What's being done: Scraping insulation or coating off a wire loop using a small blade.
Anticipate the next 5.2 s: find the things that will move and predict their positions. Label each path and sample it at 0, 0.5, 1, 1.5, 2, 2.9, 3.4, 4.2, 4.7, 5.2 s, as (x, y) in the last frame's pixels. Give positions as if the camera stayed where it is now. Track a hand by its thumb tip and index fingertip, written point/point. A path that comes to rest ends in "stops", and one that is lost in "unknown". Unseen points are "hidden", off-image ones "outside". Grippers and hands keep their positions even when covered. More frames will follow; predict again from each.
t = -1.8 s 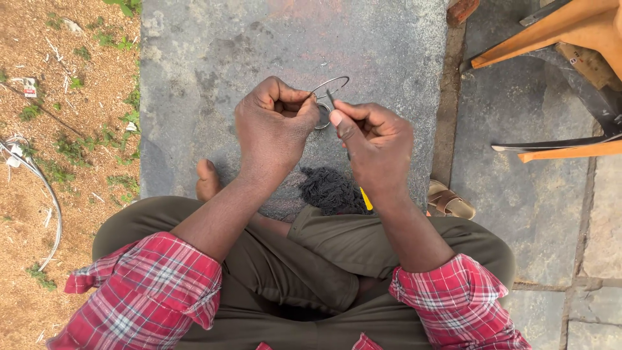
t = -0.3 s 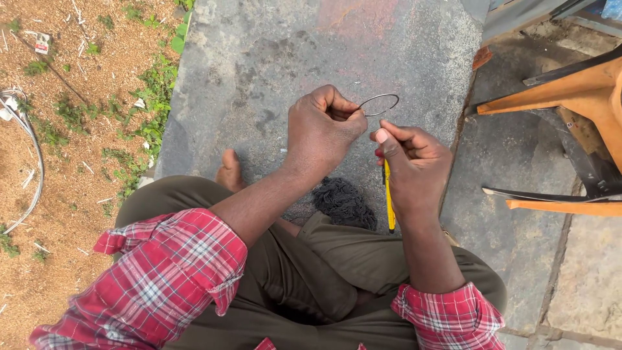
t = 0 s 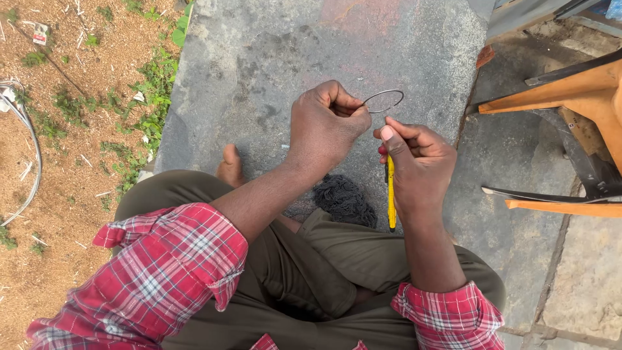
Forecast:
thin metal wire ring: (383, 102) (380, 98) (379, 99) (384, 107) (389, 113) (386, 108) (382, 109) (373, 99) (365, 95) (367, 98)
left hand: (365, 112)/(354, 114) (363, 111)/(356, 112) (362, 112)/(354, 110) (367, 115)/(356, 119) (369, 116)/(355, 123) (366, 115)/(354, 119) (364, 115)/(353, 119) (356, 108)/(348, 107) (349, 106)/(342, 106) (353, 111)/(346, 109)
right hand: (388, 129)/(389, 120) (390, 126)/(390, 117) (376, 136)/(377, 126) (384, 130)/(385, 121) (387, 124)/(385, 117) (384, 128)/(384, 120) (382, 126)/(382, 118) (375, 134)/(378, 124) (384, 129)/(384, 121) (374, 131)/(374, 122)

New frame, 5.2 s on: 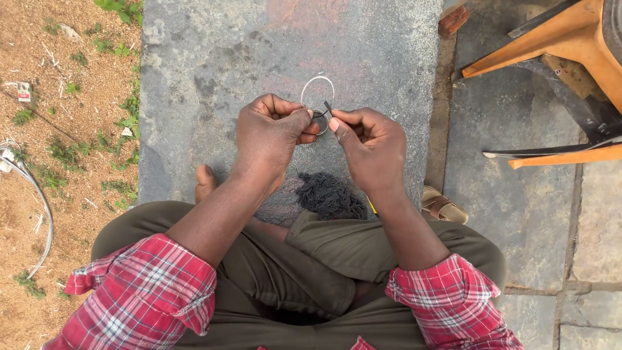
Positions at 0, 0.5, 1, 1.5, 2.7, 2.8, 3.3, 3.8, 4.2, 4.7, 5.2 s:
thin metal wire ring: (318, 96) (328, 96) (340, 113) (338, 108) (330, 101) (332, 102) (328, 102) (332, 97) (329, 100) (318, 93) (329, 108)
yellow utility knife: (355, 165) (348, 166) (350, 167) (354, 163) (357, 165) (345, 169) (354, 167) (352, 162) (355, 163) (352, 160) (366, 160)
left hand: (307, 112)/(299, 111) (315, 111)/(308, 115) (322, 116)/(310, 121) (318, 114)/(307, 121) (312, 111)/(303, 118) (313, 111)/(303, 118) (313, 111)/(305, 118) (317, 112)/(309, 120) (315, 112)/(307, 119) (308, 110)/(302, 111) (312, 116)/(304, 116)
right hand: (332, 127)/(332, 118) (331, 126)/(331, 118) (338, 124)/(338, 118) (341, 119)/(339, 113) (340, 120)/(340, 112) (329, 128)/(329, 120) (336, 124)/(336, 116) (335, 123)/(333, 115) (340, 121)/(338, 113) (334, 125)/(332, 115) (356, 112)/(357, 97)

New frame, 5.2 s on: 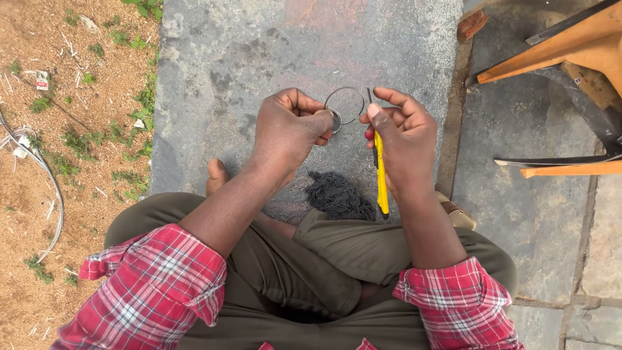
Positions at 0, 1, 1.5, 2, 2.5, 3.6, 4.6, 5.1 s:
thin metal wire ring: (344, 105) (354, 97) (346, 90) (350, 83) (351, 81) (342, 88) (347, 95) (349, 95)
yellow utility knife: (379, 158) (374, 139) (347, 174) (347, 174) (345, 174) (362, 144) (365, 144) (368, 145)
left hand: (326, 113)/(319, 112) (334, 106)/(334, 103) (329, 102)/(328, 98) (331, 97)/(331, 92) (333, 98)/(333, 91) (327, 105)/(322, 100) (329, 108)/(325, 106) (328, 108)/(324, 107)
right hand: (371, 110)/(373, 95) (395, 97)/(381, 102) (377, 115)/(343, 114) (368, 167)/(351, 163) (357, 204)/(338, 195) (352, 119)/(362, 100) (349, 121)/(358, 103) (355, 121)/(365, 101)

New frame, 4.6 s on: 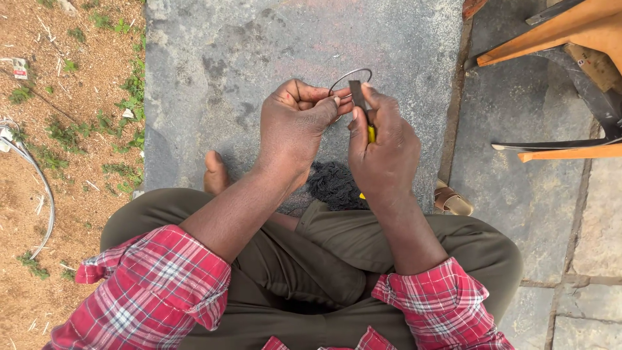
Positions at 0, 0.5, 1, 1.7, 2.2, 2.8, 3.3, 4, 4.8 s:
thin metal wire ring: (350, 85) (352, 85) (359, 91) (360, 94) (362, 89) (361, 93) (356, 94) (357, 108) (350, 110)
yellow utility knife: (369, 137) (372, 138) (367, 142) (367, 140) (379, 141) (378, 142) (366, 157) (380, 143) (384, 147)
left hand: (331, 98)/(326, 97) (330, 100)/(326, 99) (343, 106)/(336, 104) (346, 99)/(332, 78) (341, 95)/(334, 76) (341, 95)/(338, 77) (343, 95)/(351, 83) (353, 117)/(351, 90) (345, 123)/(357, 97)
right hand: (352, 113)/(361, 93) (359, 112)/(369, 92) (353, 117)/(360, 97) (357, 114)/(367, 95) (358, 115)/(367, 92) (364, 112)/(371, 89) (350, 121)/(356, 99) (362, 117)/(362, 94) (353, 129)/(349, 110)

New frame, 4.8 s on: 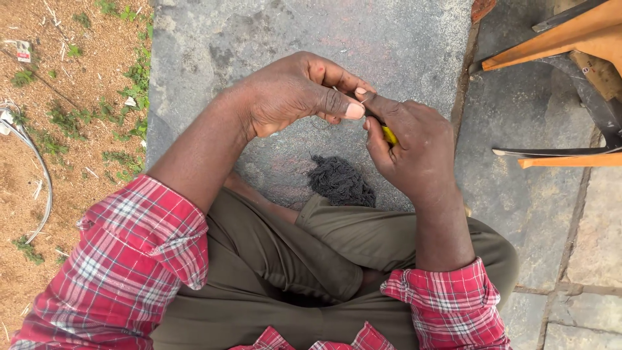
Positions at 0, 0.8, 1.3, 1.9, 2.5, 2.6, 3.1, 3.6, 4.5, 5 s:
thin metal wire ring: (362, 102) (357, 99) (349, 92) (345, 103) (348, 116) (351, 116) (345, 90) (346, 91) (349, 92) (351, 89)
yellow utility knife: (395, 141) (386, 150) (392, 145) (370, 168) (376, 173) (378, 178) (383, 149) (381, 154) (392, 143) (395, 137)
left hand: (357, 114)/(369, 90) (351, 112)/(369, 81) (341, 113)/(361, 78) (333, 127)/(358, 87) (336, 136)/(366, 97) (336, 140)/(370, 99) (332, 119)/(357, 78) (338, 109)/(359, 73) (352, 93)/(361, 72) (348, 107)/(363, 73)
right hand: (364, 121)/(361, 102) (354, 125)/(351, 110) (361, 119)/(355, 94) (349, 137)/(340, 114) (354, 134)/(343, 116) (361, 133)/(347, 121) (348, 139)/(341, 113) (352, 126)/(349, 103) (361, 117)/(361, 97) (361, 118)/(360, 91)

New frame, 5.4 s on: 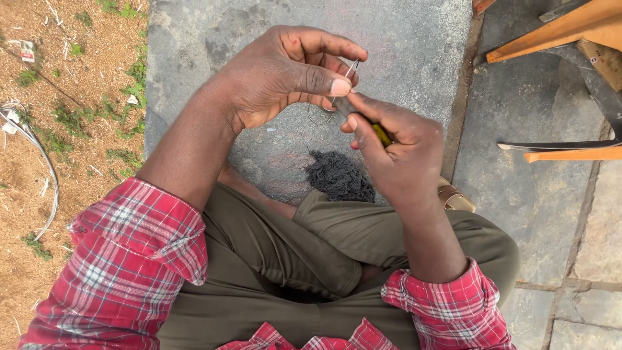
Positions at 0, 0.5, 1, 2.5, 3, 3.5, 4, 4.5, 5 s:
thin metal wire ring: (347, 78) (346, 81) (347, 81) (370, 88) (369, 91) (367, 88) (358, 84) (361, 95) (360, 98)
yellow utility knife: (384, 138) (394, 128) (391, 124) (386, 122) (384, 124) (387, 127) (426, 122) (411, 128) (408, 130)
left hand: (341, 91)/(356, 58) (342, 89)/(358, 57) (340, 75)/(359, 53) (357, 93)/(384, 63) (358, 94)/(382, 67) (357, 89)/(378, 64) (353, 72)/(370, 67) (364, 97)/(368, 74) (364, 95)/(365, 79)
right hand: (357, 113)/(356, 89) (367, 104)/(365, 79) (362, 100)/(361, 79) (382, 96)/(395, 85) (375, 98)/(387, 85) (374, 101)/(386, 87) (395, 97)/(398, 82) (369, 113)/(368, 105) (363, 118)/(361, 105)

